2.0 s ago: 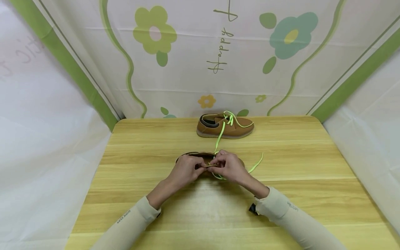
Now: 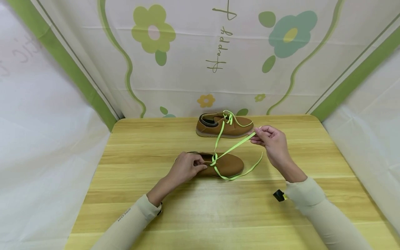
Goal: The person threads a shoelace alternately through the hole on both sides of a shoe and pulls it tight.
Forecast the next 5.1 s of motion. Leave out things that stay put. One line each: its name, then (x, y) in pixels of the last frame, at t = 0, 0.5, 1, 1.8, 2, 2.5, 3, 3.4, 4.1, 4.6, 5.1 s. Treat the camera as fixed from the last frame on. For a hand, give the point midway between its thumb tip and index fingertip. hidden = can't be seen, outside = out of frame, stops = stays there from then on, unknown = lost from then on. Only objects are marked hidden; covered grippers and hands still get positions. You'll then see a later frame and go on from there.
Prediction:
left hand: (206, 169) (205, 168) (205, 168) (205, 167) (205, 167) (205, 166) (205, 167) (205, 167) (205, 167) (206, 166) (201, 160)
right hand: (257, 131) (263, 132) (269, 128) (240, 147) (229, 157) (207, 182) (199, 195) (197, 203) (198, 206) (204, 199) (229, 173)

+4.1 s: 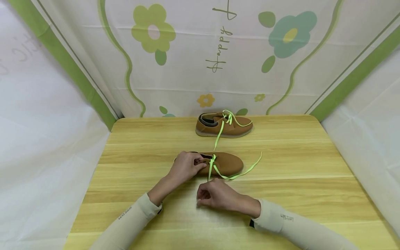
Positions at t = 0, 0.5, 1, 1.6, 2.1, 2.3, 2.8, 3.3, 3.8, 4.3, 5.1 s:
left hand: (205, 167) (205, 166) (201, 160) (202, 154) stops
right hand: (198, 205) (204, 199) (229, 172) (261, 156) (262, 160) (260, 159) (249, 149) (229, 151) (218, 150) (214, 151) (212, 154)

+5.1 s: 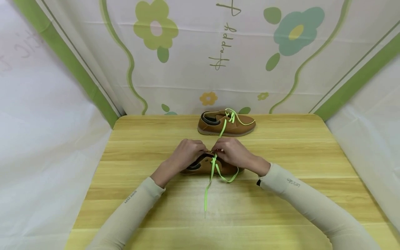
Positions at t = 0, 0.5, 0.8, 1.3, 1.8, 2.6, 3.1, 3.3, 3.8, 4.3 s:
neon green shoelace: (216, 166) (216, 166) (216, 166) (216, 166) (215, 166) (216, 162) (216, 158) (217, 156) stops
right hand: (214, 153) (213, 153) (212, 153) (211, 153) (208, 155) (228, 141) (247, 127) (254, 122) (265, 115) (272, 114)

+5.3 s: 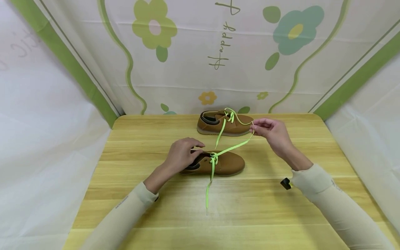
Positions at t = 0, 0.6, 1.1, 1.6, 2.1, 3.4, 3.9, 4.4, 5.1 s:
neon green shoelace: (216, 156) (215, 158) (215, 159) (215, 163) (215, 168) (215, 174) (215, 175) (215, 177) (214, 161)
left hand: (204, 151) (202, 162) (203, 166) (203, 167) (204, 168) (204, 168) (203, 165) stops
right hand: (253, 126) (239, 135) (229, 145) (219, 152) (213, 156) (209, 162) (209, 163) (205, 166) (218, 161)

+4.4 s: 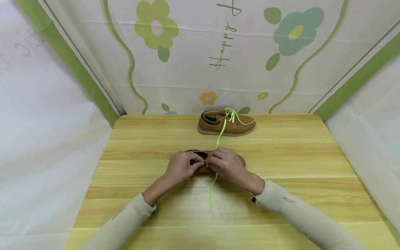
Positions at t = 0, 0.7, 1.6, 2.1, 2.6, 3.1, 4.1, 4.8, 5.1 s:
neon green shoelace: (216, 176) (215, 160) (217, 158) (216, 158) (217, 166) stops
right hand: (206, 165) (219, 160) (259, 137) (260, 139) (245, 152) (223, 169) (196, 197) (196, 202) (205, 202)

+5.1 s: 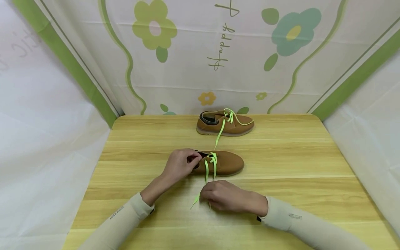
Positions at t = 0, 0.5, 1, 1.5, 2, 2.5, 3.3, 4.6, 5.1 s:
left hand: (201, 160) (199, 154) stops
right hand: (204, 203) (208, 204) (209, 200) (210, 198) (210, 199) (212, 173) (213, 158) (208, 152) (204, 153)

